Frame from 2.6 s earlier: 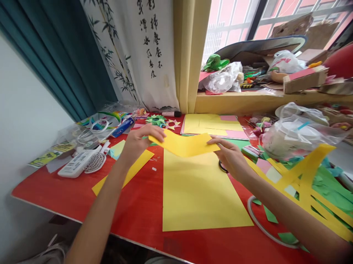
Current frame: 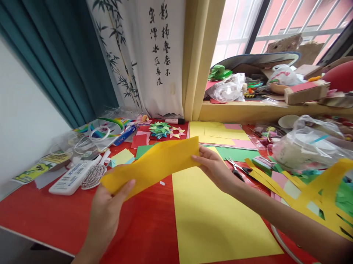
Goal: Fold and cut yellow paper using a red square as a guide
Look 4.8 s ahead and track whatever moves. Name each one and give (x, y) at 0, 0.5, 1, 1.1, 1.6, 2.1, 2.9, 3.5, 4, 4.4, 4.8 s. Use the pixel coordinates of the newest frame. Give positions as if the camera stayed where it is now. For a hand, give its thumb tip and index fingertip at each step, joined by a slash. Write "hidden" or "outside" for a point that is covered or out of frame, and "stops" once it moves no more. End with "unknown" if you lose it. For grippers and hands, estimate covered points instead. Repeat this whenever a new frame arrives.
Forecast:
golden yellow paper strip: (152, 166) (196, 159) (193, 161) (193, 160) (192, 160) (187, 160) (194, 176) (194, 177) (194, 176) (177, 179) (182, 165)
pale yellow paper strip: (227, 133) (227, 133) (227, 133) (227, 133) (227, 133) (227, 133) (227, 133) (227, 133) (229, 129) (188, 161) (190, 170)
left hand: (133, 177)/(125, 161) (175, 165)/(173, 155) (173, 164)/(171, 155) (173, 164)/(171, 155) (172, 164)/(170, 159) (167, 159)/(166, 155) (175, 167)/(172, 166) (175, 167)/(173, 166) (176, 166)/(174, 166) (174, 167)/(174, 165) (172, 163)/(173, 168)
right hand: (193, 156)/(186, 146) (221, 160)/(213, 152) (220, 164)/(212, 154) (220, 165)/(212, 155) (219, 166)/(211, 158) (217, 165)/(213, 167) unknown

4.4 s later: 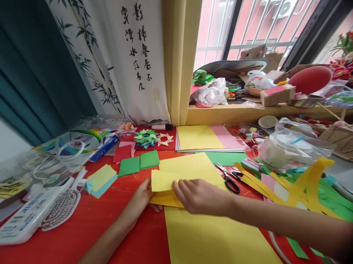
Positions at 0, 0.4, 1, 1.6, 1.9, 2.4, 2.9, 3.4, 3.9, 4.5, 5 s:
golden yellow paper strip: (168, 199) (172, 181) (178, 157) (174, 161) (174, 162) (177, 176) (175, 174) (174, 171) (175, 173) (179, 171) (179, 171)
pale yellow paper strip: (178, 180) (180, 192) (179, 178) (180, 181) (180, 180) (184, 189) hidden hidden hidden hidden hidden
red paper square: (123, 153) (123, 153) (123, 153) (123, 153) (123, 153) (123, 153) (123, 153) (123, 153) (123, 153) (123, 153) (113, 140)
left hand: (163, 185)/(163, 181) (160, 181)/(162, 185) (154, 181)/(154, 175) (155, 180)/(151, 169) (154, 180)/(150, 169) (152, 181)/(153, 182) (148, 176)/(151, 169) (152, 179)/(151, 170) (153, 179)/(152, 172) (123, 159)/(115, 163) (110, 148)/(110, 150)
right hand: (185, 179)/(180, 177) (171, 207)/(166, 201) (204, 160)/(197, 157) (203, 168)/(197, 160) (203, 169)/(197, 161) (202, 171)/(198, 167) (202, 170)/(198, 157) (203, 170)/(196, 159) (200, 174)/(195, 167) (200, 172)/(198, 172) (201, 172)/(200, 176)

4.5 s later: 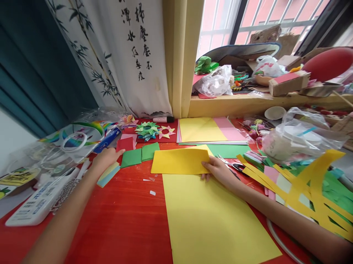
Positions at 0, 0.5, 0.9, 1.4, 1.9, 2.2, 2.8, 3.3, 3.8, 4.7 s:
golden yellow paper strip: (180, 161) (181, 161) (182, 161) (183, 157) (181, 158) (180, 159) (180, 159) (182, 159) (182, 158) (201, 163)
red paper square: (125, 144) (115, 131) (162, 161) (164, 159) (160, 160) (159, 162) (160, 163) (163, 165) (162, 165) (174, 174)
left hand: (126, 150)/(117, 154) (112, 139)/(112, 140) (153, 163)/(152, 171) (155, 162)/(148, 173) (154, 159)/(154, 161) (157, 161)/(154, 162) (157, 163)/(155, 161) (160, 167)/(157, 166) (159, 166)/(157, 167) (170, 175)/(170, 176)
right hand: (201, 162)/(199, 163) (202, 163)/(201, 166) (201, 163)/(199, 163) (203, 161)/(200, 158) (203, 162)/(198, 158) (203, 163)/(197, 158) (205, 160)/(199, 157) (206, 159)/(201, 151) (205, 160)/(200, 153) (193, 175)/(192, 188)

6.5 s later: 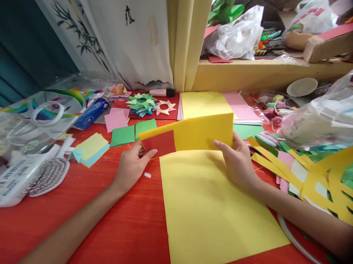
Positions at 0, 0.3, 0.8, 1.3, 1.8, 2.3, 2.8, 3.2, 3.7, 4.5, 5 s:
golden yellow paper strip: (188, 135) (188, 141) (187, 140) (184, 142) (183, 141) (183, 141) (184, 137) (184, 140) (184, 142) (184, 141) (187, 135)
left hand: (157, 151)/(147, 157) (157, 151)/(146, 157) (157, 152)/(146, 157) (155, 148)/(155, 140) (154, 147)/(152, 148) (154, 146)/(152, 146) (155, 148)/(153, 146) (156, 150)/(150, 146) (157, 150)/(154, 143) (159, 151)/(154, 143) (159, 151)/(158, 142)
right hand: (218, 141)/(218, 127) (217, 141)/(216, 131) (217, 142)/(215, 131) (215, 144)/(210, 130) (212, 142)/(209, 129) (213, 143)/(209, 128) (215, 142)/(211, 131) (215, 144)/(212, 131) (214, 146)/(212, 133) (215, 146)/(210, 132) (225, 137)/(212, 137)

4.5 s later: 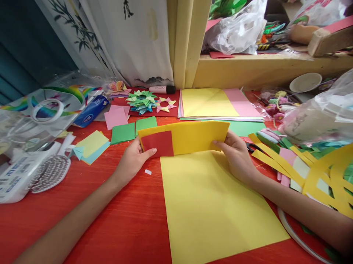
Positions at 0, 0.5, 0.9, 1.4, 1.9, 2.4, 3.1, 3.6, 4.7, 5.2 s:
golden yellow paper strip: (184, 138) (187, 132) (203, 142) (204, 141) (199, 141) (183, 136) (183, 137) (183, 137) (183, 137) (180, 138)
red paper square: (158, 144) (159, 143) (170, 153) (169, 153) (167, 150) (156, 143) (156, 145) (156, 145) (156, 144) (153, 143)
left hand: (159, 148)/(154, 140) (159, 148)/(158, 139) (170, 157)/(169, 148) (168, 157)/(165, 156) (164, 154)/(160, 152) (156, 147)/(152, 146) (156, 147)/(153, 144) (157, 147)/(154, 144) (156, 146)/(151, 145) (154, 143)/(151, 133)
right hand: (216, 142)/(211, 129) (226, 134)/(212, 134) (197, 158)/(196, 173) (197, 157)/(196, 172) (203, 152)/(199, 159) (217, 136)/(215, 125) (212, 142)/(214, 119) (214, 140)/(211, 128) (215, 139)/(210, 128) (212, 140)/(207, 129)

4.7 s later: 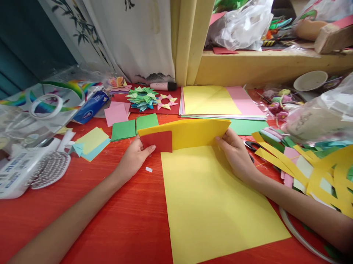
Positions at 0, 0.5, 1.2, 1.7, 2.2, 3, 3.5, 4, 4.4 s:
golden yellow paper strip: (185, 135) (181, 136) (191, 133) (203, 137) (215, 204) (217, 210) (220, 209) (181, 139) (185, 135)
red paper square: (157, 142) (154, 140) (163, 147) (137, 122) (176, 163) (183, 173) (183, 176) (151, 140) (155, 141)
left hand: (157, 144)/(152, 142) (155, 141)/(152, 130) (163, 147)/(161, 138) (141, 130)/(129, 138) (170, 154)/(174, 151) (178, 159)/(176, 165) (183, 165)/(183, 165) (148, 137)/(143, 143) (156, 141)/(153, 133)
right hand: (217, 137)/(213, 126) (215, 138)/(210, 127) (212, 138)/(212, 141) (223, 132)/(221, 132) (201, 162)/(190, 157) (199, 166)/(184, 163) (199, 169)/(184, 167) (224, 131)/(207, 127) (213, 139)/(208, 129)

